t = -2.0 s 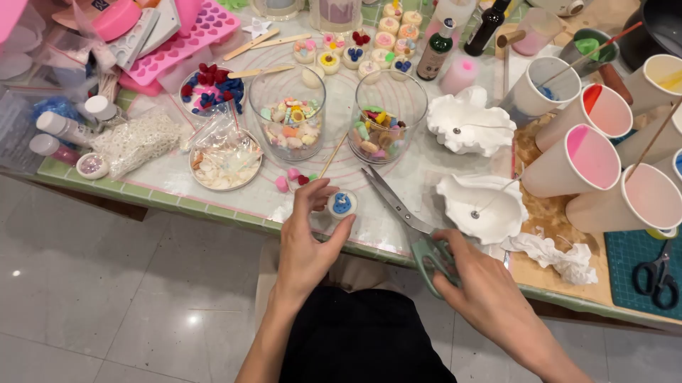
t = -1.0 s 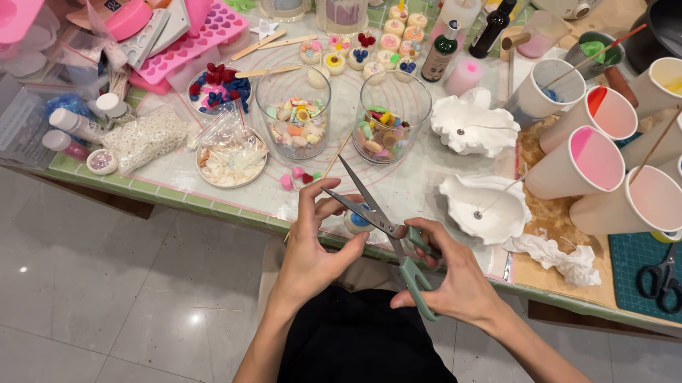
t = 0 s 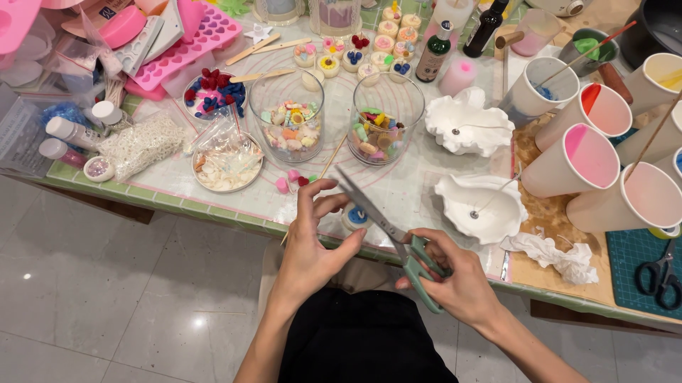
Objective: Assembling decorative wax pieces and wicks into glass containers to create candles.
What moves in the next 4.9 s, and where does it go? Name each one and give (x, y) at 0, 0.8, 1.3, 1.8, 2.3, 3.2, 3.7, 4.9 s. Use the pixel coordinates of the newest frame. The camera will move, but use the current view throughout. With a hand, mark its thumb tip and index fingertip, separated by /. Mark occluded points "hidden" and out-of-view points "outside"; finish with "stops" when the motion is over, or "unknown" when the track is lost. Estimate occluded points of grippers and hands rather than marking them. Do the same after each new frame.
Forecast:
small round candle with blue topping: (357, 216) (343, 202) (333, 68) (357, 68) (388, 76) (394, 81) stops
green-handled scissors: (397, 239) (395, 224) (395, 223) (384, 200) stops
small round cream candle with wick: (312, 79) (312, 79) (312, 79) (312, 79) (312, 79) (312, 79) hidden (346, 205)
left hand: (362, 232)/(330, 183) (350, 216)/(337, 175) (343, 87)/(340, 21) (352, 75)/(363, 48) (382, 89)/(397, 58) (354, 52)/(360, 15) (329, 89)/(309, 38) (352, 221)/(335, 167)
right hand: (402, 282)/(411, 235) (411, 262)/(423, 217) (407, 253)/(416, 231) (365, 215)/(369, 208) (366, 212)/(369, 208) (361, 216)/(365, 206) (360, 215)/(366, 205) (389, 219)/(381, 196)

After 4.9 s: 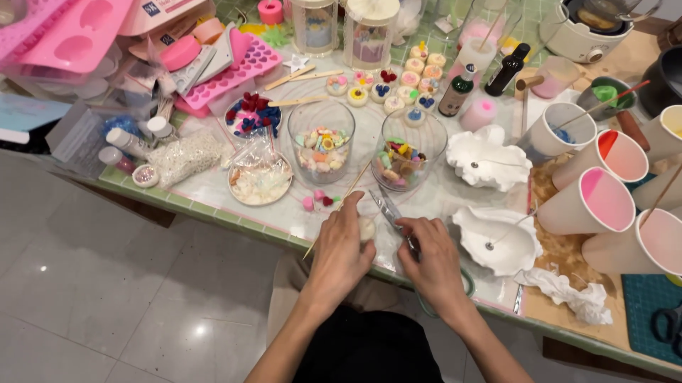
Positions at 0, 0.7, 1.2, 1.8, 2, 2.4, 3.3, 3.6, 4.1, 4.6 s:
left hand: (371, 245)/(358, 194) (317, 104)/(318, 94) (335, 142)/(342, 141) (319, 149)/(322, 137) (334, 157)/(325, 135) (323, 147)/(320, 125) (312, 134)/(316, 121) (321, 140)/(341, 132) (316, 133)/(334, 120) (328, 149)/(340, 142)
right hand: (405, 246)/(399, 223) (405, 230)/(405, 222) (405, 235)/(404, 229) stops

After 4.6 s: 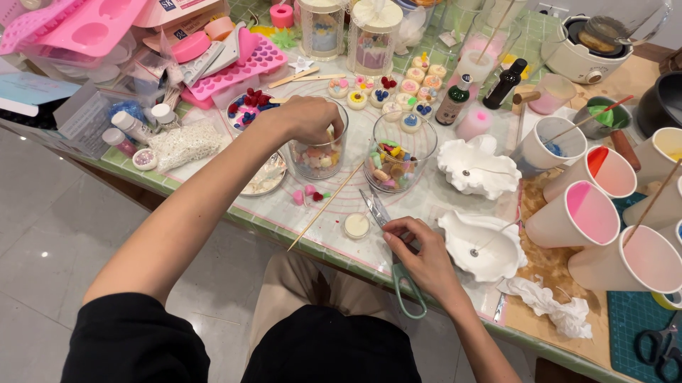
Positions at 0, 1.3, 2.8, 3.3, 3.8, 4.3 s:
peach wax flower: hidden (350, 140) hidden hidden hidden (340, 218)
left hand: (322, 146)/(334, 141) (335, 140)/(339, 142) (347, 203)/(346, 195) (364, 206)/(361, 202) (365, 208)/(364, 204) (332, 214)/(334, 203)
right hand: (387, 238)/(387, 230) (382, 237)/(380, 217) (358, 238)/(356, 205) (359, 236)/(362, 211) stops

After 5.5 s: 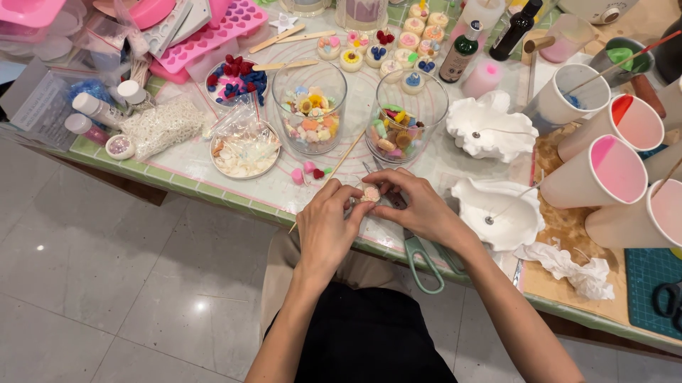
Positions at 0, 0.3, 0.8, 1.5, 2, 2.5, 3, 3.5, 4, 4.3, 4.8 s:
left hand: (371, 205)/(359, 197) (367, 205)/(356, 194) (363, 200)/(357, 199) (352, 193)/(350, 182) (361, 192)/(359, 186) (361, 192)/(360, 186) (363, 193)/(362, 188) stops
right hand: (372, 214)/(366, 182) (372, 213)/(366, 182) (370, 213)/(371, 180) (376, 204)/(368, 178) (372, 202)/(371, 182) (370, 212)/(370, 184) (378, 208)/(375, 183) (376, 202)/(373, 183) (376, 203)/(374, 184) (374, 202)/(374, 185) (386, 200)/(384, 179)

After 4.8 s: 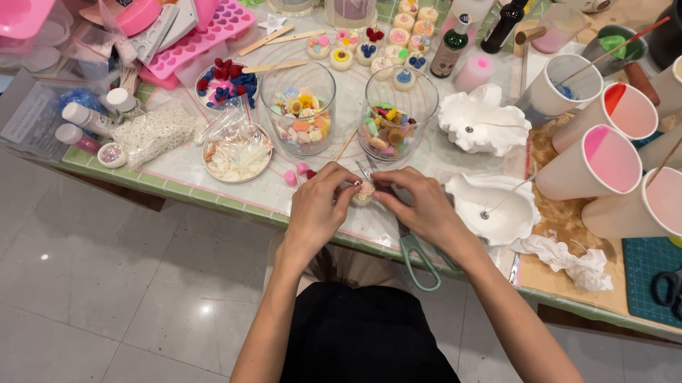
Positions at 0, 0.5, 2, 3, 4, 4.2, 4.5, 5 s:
left hand: (359, 188)/(357, 183) (353, 195)/(353, 188) (350, 194)/(351, 186) (350, 193)/(351, 186) (377, 124)/(374, 117) (394, 112)/(409, 123) (392, 155)/(386, 151) (395, 128)/(408, 122)
right hand: (378, 198)/(376, 177) (374, 201)/(365, 170) (367, 213)/(347, 188) (369, 216)/(356, 197) (373, 213)/(362, 186) stops

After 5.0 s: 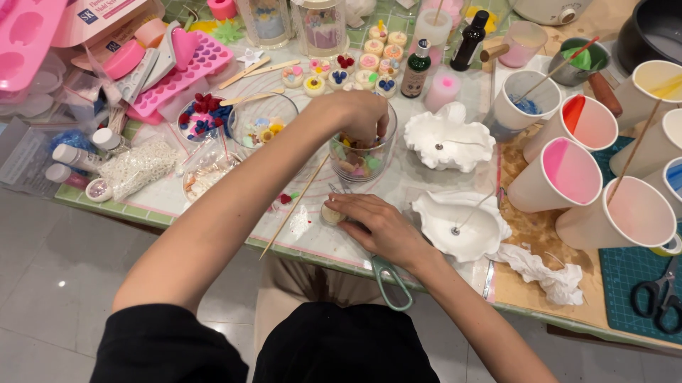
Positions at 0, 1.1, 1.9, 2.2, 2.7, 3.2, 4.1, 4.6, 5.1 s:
pink wax heart: (264, 203) (264, 203) (264, 203) (264, 203) (264, 203) (264, 203) (305, 205) (323, 206) (326, 203)
pink wax heart: hidden hidden (345, 127) (322, 144) (286, 171) (250, 196) stops
left hand: (363, 145)/(377, 138) (364, 124)/(362, 119) (339, 129)/(335, 124) (272, 168)/(266, 164) (263, 209)/(264, 194) (250, 200)/(253, 187) (301, 208)/(301, 202) (317, 207)/(318, 203) (319, 204)/(320, 197)

